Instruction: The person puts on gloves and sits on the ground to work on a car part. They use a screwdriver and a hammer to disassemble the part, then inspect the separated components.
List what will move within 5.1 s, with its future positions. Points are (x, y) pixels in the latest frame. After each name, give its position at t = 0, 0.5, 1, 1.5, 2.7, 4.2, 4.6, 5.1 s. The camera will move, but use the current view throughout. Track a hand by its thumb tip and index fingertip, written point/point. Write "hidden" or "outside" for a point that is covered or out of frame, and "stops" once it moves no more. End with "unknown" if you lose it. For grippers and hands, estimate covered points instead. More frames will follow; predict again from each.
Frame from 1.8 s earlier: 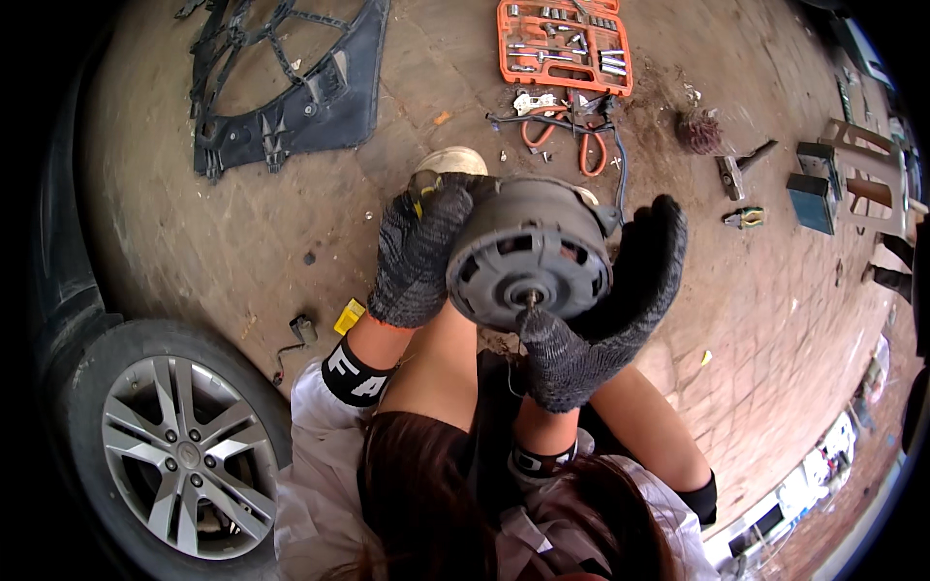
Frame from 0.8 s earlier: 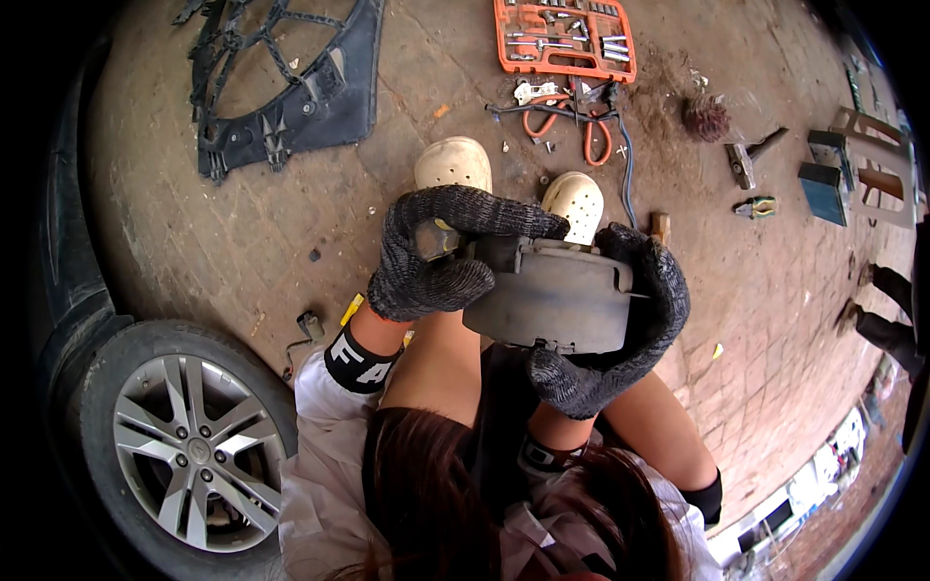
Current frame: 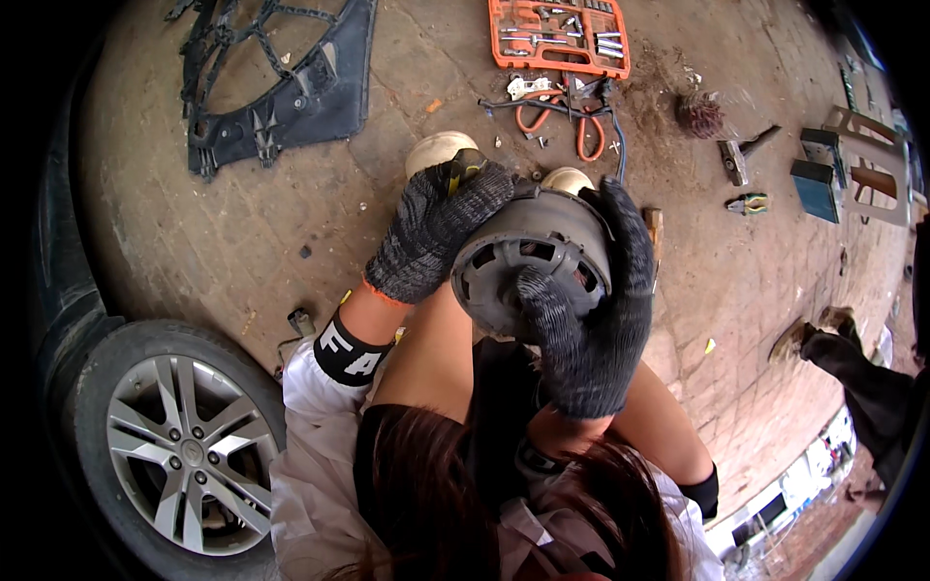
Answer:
gray round fan motor: (532, 261) (543, 170) (509, 184) (506, 193) (507, 185) stops
yellow and black screwdriver: (459, 173) (347, 157) (345, 162) (359, 153) hidden (603, 170) (602, 180) (603, 173)
long-handled rusty hammer: (654, 232) (654, 232) (654, 232) (654, 232) (612, 251) (669, 275) (695, 306) (687, 310)
left hand: (485, 207)/(508, 186) (344, 106)/(360, 92) (333, 117)/(353, 110) (356, 110)/(372, 101) (586, 212)/(599, 192) (590, 175)/(595, 157) (591, 191)/(597, 167) (593, 180)/(594, 156)
right hand: (528, 277)/(608, 194) (550, 157)/(578, 148) (505, 183)/(527, 153) (493, 195)/(516, 162) (590, 244)/(616, 239) (668, 274)/(639, 279) (695, 308)/(650, 307) (654, 308)/(627, 311)

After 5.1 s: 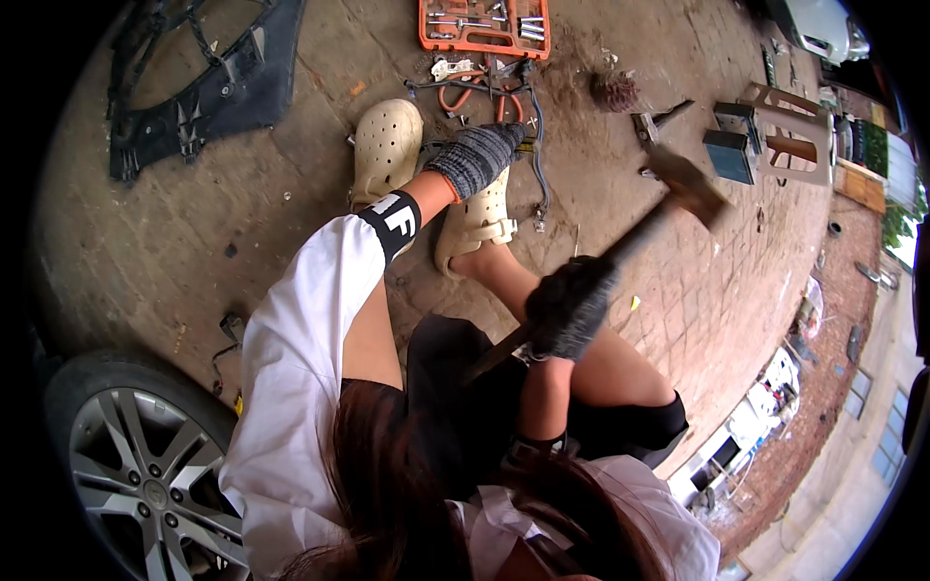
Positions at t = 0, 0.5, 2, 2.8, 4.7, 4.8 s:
yellow and black screwdriver: (523, 145) (520, 143) (437, 72) (458, 79) (476, 95) (477, 96)
long-handled rusty hammer: (628, 243) (555, 231) (636, 247) (538, 214) stops
left hand: (514, 152)/(515, 131) (513, 155)/(513, 135) (448, 89)/(447, 72) (465, 97)/(467, 79) (476, 114)/(482, 90) (477, 114)/(483, 89)
right hand: (588, 258)/(563, 264) (538, 259)/(530, 268) (626, 250)/(600, 253) (513, 222)/(527, 218) stops

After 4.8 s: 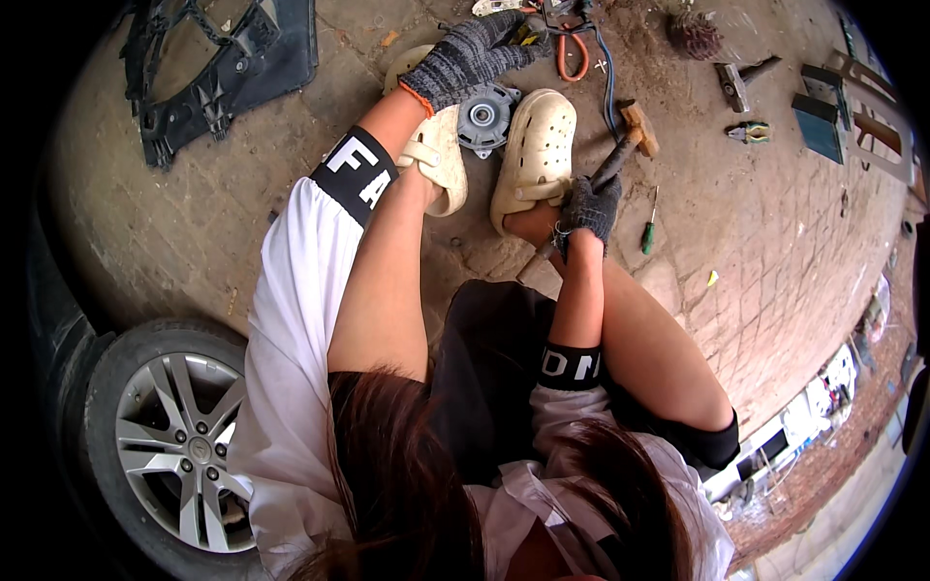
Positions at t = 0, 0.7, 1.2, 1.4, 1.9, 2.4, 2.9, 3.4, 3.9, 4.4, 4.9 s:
yellow and black screwdriver: (526, 35) (542, 47) (597, 101) (598, 102) (601, 94) (591, 91) (593, 84) (566, 58) (589, 84) (593, 86) (606, 95)
long-handled rusty hammer: (607, 171) (607, 168) (608, 172) (608, 172) (638, 191) (638, 201) (761, 235) (687, 174) (725, 217) (635, 177) (639, 185)
left hand: (528, 56)/(533, 27) (544, 68)/(553, 38) (574, 104)/(581, 78) (574, 107)/(581, 80) (575, 95)/(582, 76) (571, 92)/(576, 76) (566, 86)/(570, 72) (552, 70)/(548, 54) (567, 93)/(572, 72) (572, 94)/(574, 72) (577, 93)/(577, 87)
right hand: (579, 177)/(596, 172) (580, 176)/(596, 171) (582, 176)/(598, 172) (583, 178)/(601, 168) (628, 172)/(614, 179) (640, 184)/(617, 184) (730, 236)/(703, 217) (667, 195)/(638, 202) (711, 226)/(667, 223) (632, 187)/(609, 220) (632, 200)/(607, 218)

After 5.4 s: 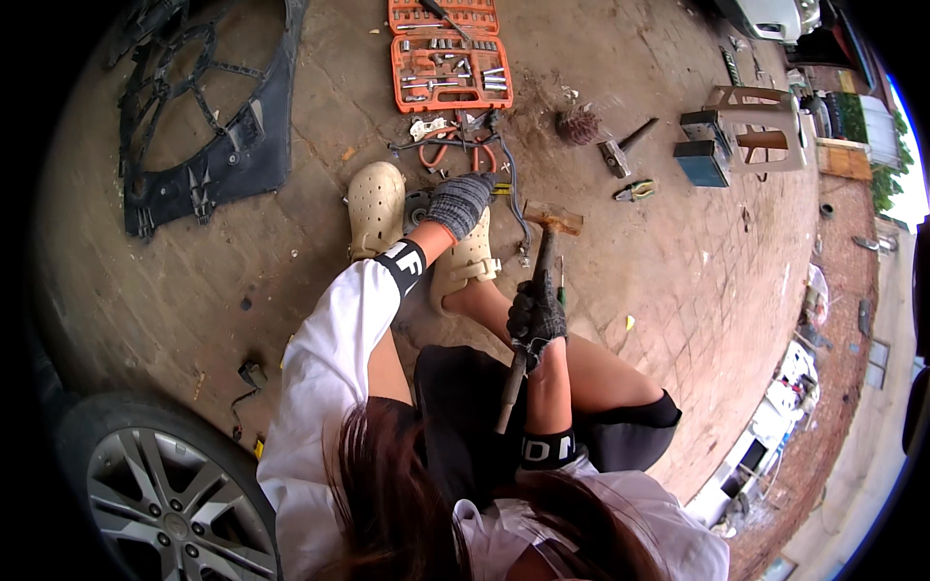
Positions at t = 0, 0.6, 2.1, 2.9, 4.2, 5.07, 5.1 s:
gray round fan motor: (421, 208) (421, 208) (421, 208) (421, 208) (443, 202) outside outside
yellow and black screwdriver: (500, 189) (494, 194) (466, 181) (319, 185) hidden hidden hidden
long-handled rusty hammer: (542, 272) (559, 254) (584, 243) (529, 236) stops
left hand: (485, 192)/(486, 181) (477, 190)/(480, 183) (453, 186)/(448, 174) (338, 199)/(331, 176) (370, 229)/(351, 206) outside outside
right hand: (546, 270)/(528, 283) (551, 261)/(532, 277) (549, 253)/(546, 261) (452, 219)/(470, 184) (426, 226)/(472, 181) outside/(777, 542) outside/(767, 558)

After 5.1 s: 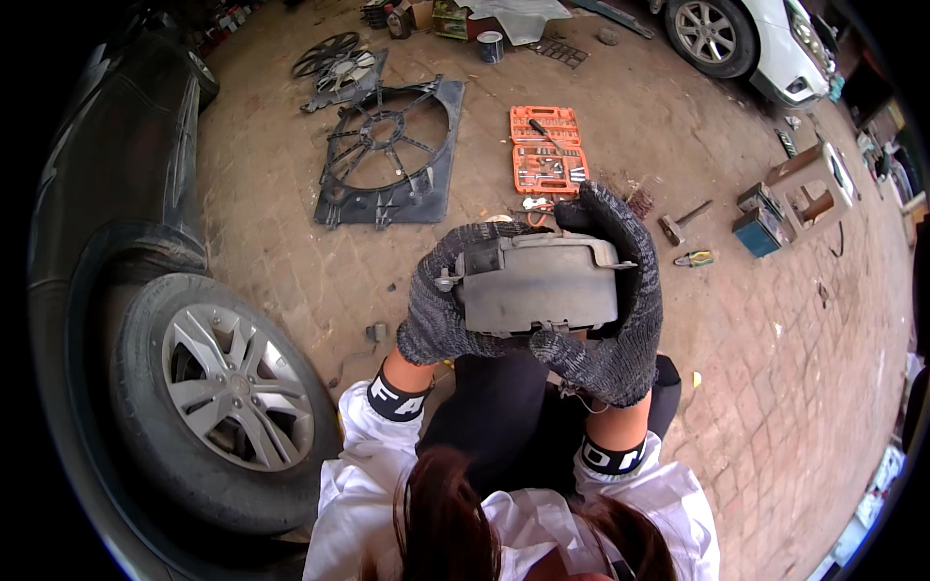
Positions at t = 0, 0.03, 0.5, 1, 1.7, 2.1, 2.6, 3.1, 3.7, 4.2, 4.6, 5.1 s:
gray round fan motor: (539, 283) (534, 294) (379, 363) (293, 393) (324, 422) (308, 441) (301, 481) (296, 480) (317, 443) (304, 454) (299, 492) (279, 462)
left hand: (518, 331)/(490, 234) (512, 338)/(483, 239) (383, 389)/(331, 326) (297, 419)/(264, 394) (346, 452)/(306, 403) (327, 471)/(282, 417) (309, 491)/(272, 444) (307, 487)/(281, 441) (288, 449)/(285, 415) (305, 483)/(284, 424) (335, 498)/(297, 435) (325, 492)/(278, 434)
right hand: (547, 353)/(646, 222) (540, 362)/(638, 226) (363, 421)/(396, 287) (524, 244)/(533, 227) (415, 376)/(420, 313) (534, 333)/(536, 322) (520, 233)/(521, 220) (580, 357)/(591, 343) (630, 290)/(637, 282) (379, 420)/(372, 351) (344, 531)/(289, 448) (304, 507)/(305, 407)

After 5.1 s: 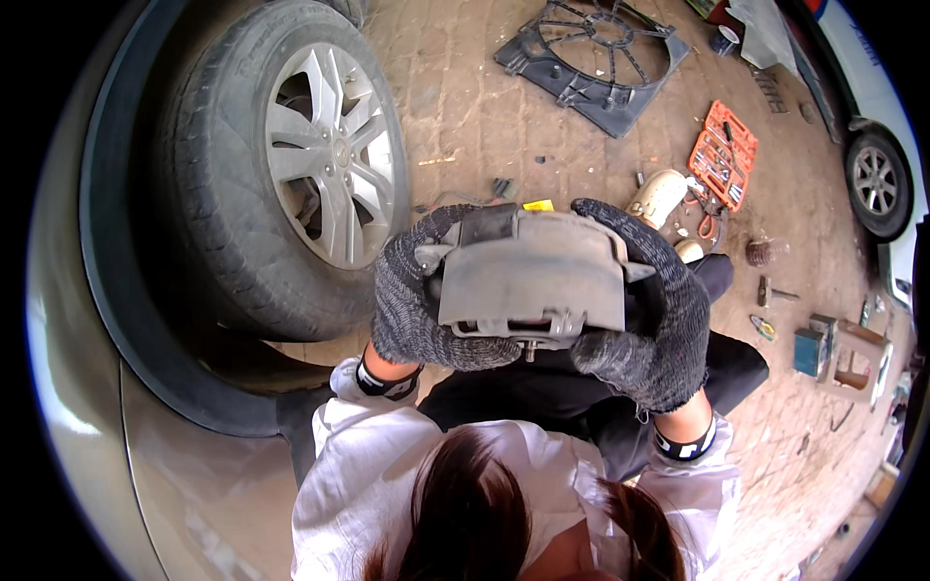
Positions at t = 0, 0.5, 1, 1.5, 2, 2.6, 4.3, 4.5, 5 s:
gray round fan motor: (532, 276) (529, 262) (536, 272) (526, 293) (535, 300) (545, 290) (656, 308) (673, 336) (686, 360)
left hand: (510, 345)/(495, 232) (523, 322)/(490, 221) (501, 324)/(494, 225) (505, 330)/(513, 227) (504, 333)/(524, 243) (517, 328)/(540, 233) (618, 345)/(612, 221) (610, 347)/(595, 229) (606, 350)/(582, 241)
right hand: (571, 367)/(594, 222) (569, 298)/(589, 212) (551, 323)/(598, 215) (530, 387)/(588, 249) (534, 405)/(602, 268) (544, 393)/(607, 250) (652, 359)/(721, 234) (673, 381)/(760, 281) (701, 425)/(790, 338)

